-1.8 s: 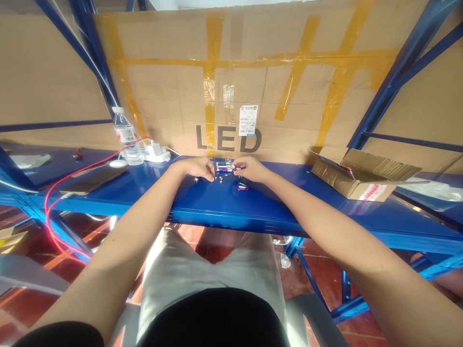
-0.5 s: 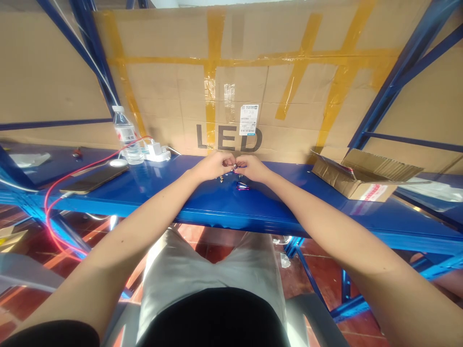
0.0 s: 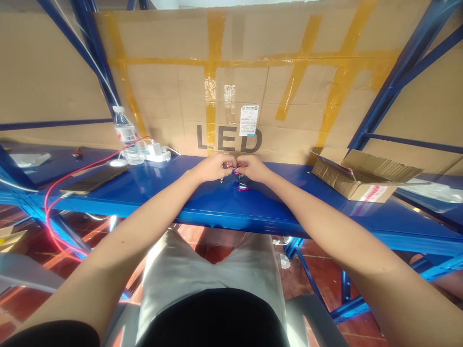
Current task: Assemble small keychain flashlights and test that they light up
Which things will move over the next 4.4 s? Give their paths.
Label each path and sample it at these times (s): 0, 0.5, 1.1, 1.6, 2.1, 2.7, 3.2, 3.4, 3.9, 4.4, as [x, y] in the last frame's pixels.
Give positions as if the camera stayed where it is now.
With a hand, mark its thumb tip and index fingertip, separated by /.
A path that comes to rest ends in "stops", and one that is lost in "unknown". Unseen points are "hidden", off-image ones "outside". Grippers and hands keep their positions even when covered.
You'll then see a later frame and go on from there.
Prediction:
blue mini flashlight: [236, 167] [235, 165] [233, 169] [232, 168] [232, 169] [232, 169] [232, 169] [232, 168] [231, 160] [224, 156]
left hand: [230, 169]/[234, 170] [219, 169]/[225, 170] [214, 181]/[216, 181] [215, 181]/[218, 178] [213, 181]/[217, 179] [228, 167]/[232, 166] [230, 168]/[232, 167] [231, 168]/[232, 164] [235, 163]/[231, 165] [229, 152]/[227, 154]
right hand: [235, 171]/[236, 170] [234, 172]/[233, 169] [229, 180]/[232, 175] [229, 181]/[232, 176] [230, 180]/[231, 176] [231, 177]/[233, 175] [230, 177]/[233, 175] [230, 176]/[230, 172] [229, 170]/[230, 159] [239, 175]/[236, 177]

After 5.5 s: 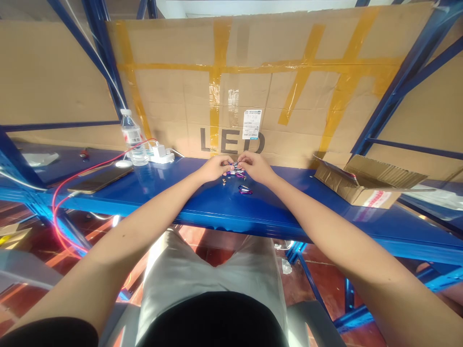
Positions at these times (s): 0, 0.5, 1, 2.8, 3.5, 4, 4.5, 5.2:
right hand: [240, 164]/[238, 164] [243, 164]/[241, 168] [243, 167]/[245, 174] [243, 170]/[248, 168] stops

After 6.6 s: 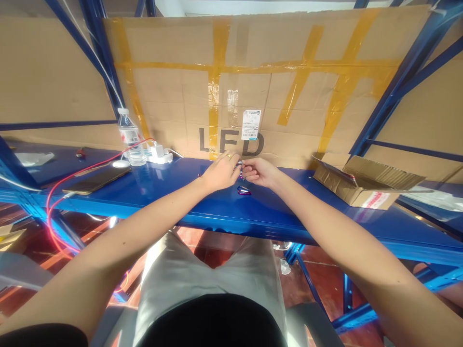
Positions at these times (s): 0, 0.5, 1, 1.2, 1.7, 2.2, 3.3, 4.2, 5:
small metal keychain clasp: hidden hidden hidden hidden hidden [243, 190] [242, 187] [242, 166] [239, 162]
left hand: [238, 164]/[242, 163] [235, 163]/[238, 165] [234, 165]/[239, 170] [234, 165]/[239, 169] [237, 163]/[238, 167] [237, 163]/[238, 165] [230, 166]/[235, 164] [235, 165]/[236, 165] [237, 165]/[232, 161]
right hand: [242, 164]/[246, 162] [241, 164]/[243, 163] [241, 167]/[248, 165] [240, 166]/[246, 165] [237, 160]/[246, 169] [240, 159]/[244, 169] [242, 188]/[249, 187] [240, 166]/[242, 165] [241, 161]/[240, 163]

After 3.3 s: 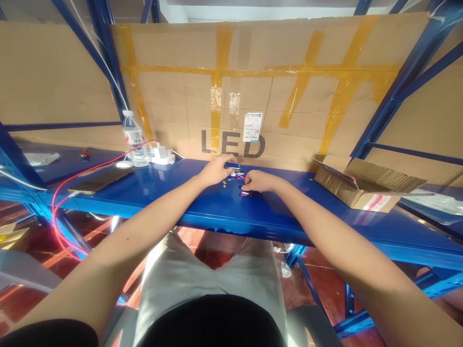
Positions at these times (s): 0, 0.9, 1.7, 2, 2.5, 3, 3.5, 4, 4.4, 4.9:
small metal keychain clasp: [243, 188] [244, 167] [241, 164] [242, 162] [239, 164] [239, 163] hidden hidden hidden hidden
right hand: [244, 190]/[251, 188] [242, 168]/[244, 166] [243, 163]/[242, 165] [245, 162]/[242, 166] [240, 168]/[238, 170] [245, 170]/[240, 170] [244, 174]/[240, 173] [238, 173]/[239, 173] stops

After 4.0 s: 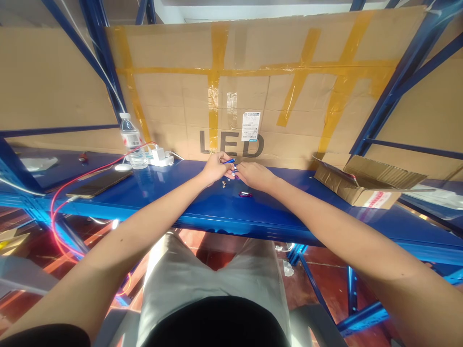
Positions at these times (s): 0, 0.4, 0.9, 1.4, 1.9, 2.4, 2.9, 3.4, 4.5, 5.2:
left hand: [234, 165]/[231, 162] [236, 166]/[233, 164] [236, 168]/[233, 166] [237, 169]/[234, 164] [240, 167]/[236, 165] [232, 165]/[235, 172] [232, 165]/[235, 170] [231, 161]/[228, 171] [235, 168]/[234, 171] [235, 162]/[232, 169]

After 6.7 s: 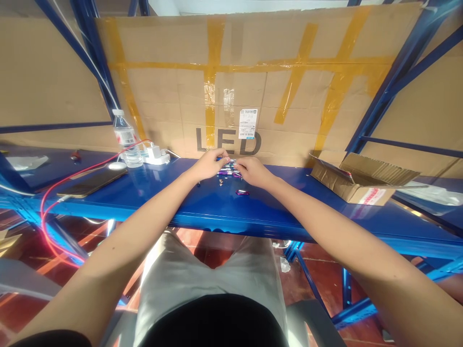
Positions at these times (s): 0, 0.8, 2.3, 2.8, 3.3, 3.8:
left hand: [229, 159]/[227, 164] [234, 159]/[229, 162] [230, 162]/[231, 164] [233, 166]/[232, 169] [226, 161]/[227, 164] [239, 170]/[236, 166]
right hand: [235, 164]/[242, 174] [237, 165]/[242, 165] [235, 169]/[243, 166] [236, 170]/[242, 168] [237, 161]/[240, 163] [231, 167]/[235, 171]

